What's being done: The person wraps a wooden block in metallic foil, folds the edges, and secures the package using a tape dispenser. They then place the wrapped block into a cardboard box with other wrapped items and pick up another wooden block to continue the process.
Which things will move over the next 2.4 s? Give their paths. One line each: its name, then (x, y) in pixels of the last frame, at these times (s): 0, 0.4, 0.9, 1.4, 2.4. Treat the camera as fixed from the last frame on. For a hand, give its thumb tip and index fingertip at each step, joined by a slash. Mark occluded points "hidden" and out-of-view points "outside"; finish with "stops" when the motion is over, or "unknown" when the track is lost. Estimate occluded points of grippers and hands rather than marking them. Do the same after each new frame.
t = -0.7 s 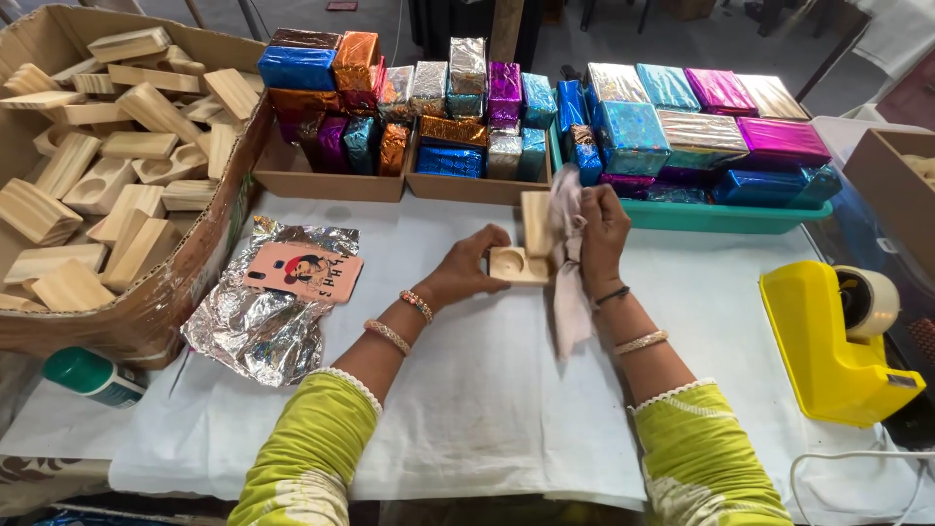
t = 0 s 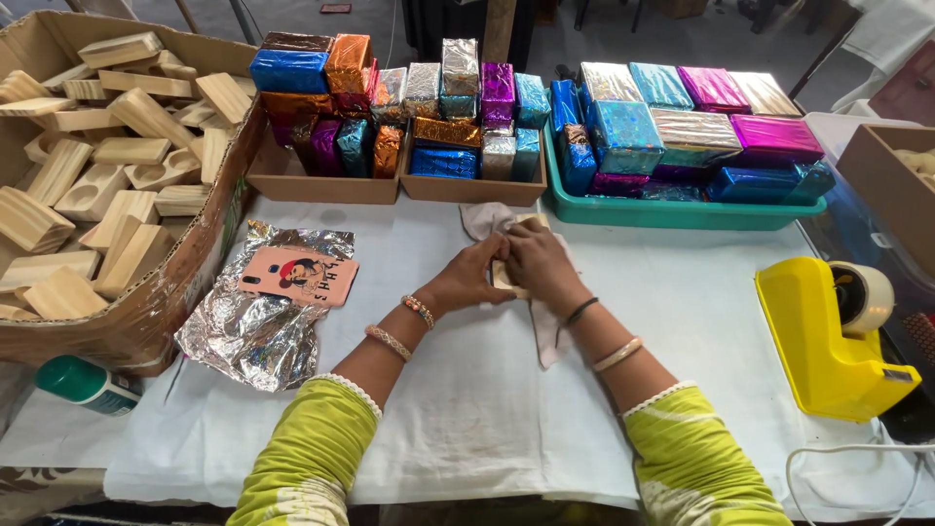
wooden block with round holes and swivel lid: (511, 267) (526, 269) (523, 261) (515, 250) (510, 242)
pale pink cloth: (544, 292) (561, 271) (598, 252) stops
left hand: (516, 298)/(505, 259) (512, 298)/(507, 259) (526, 317)/(524, 275) (534, 297)/(524, 283) (533, 282)/(525, 269)
right hand: (502, 255)/(505, 249) (549, 215)/(555, 215) (653, 161)/(663, 170) (928, 129)/outside outside

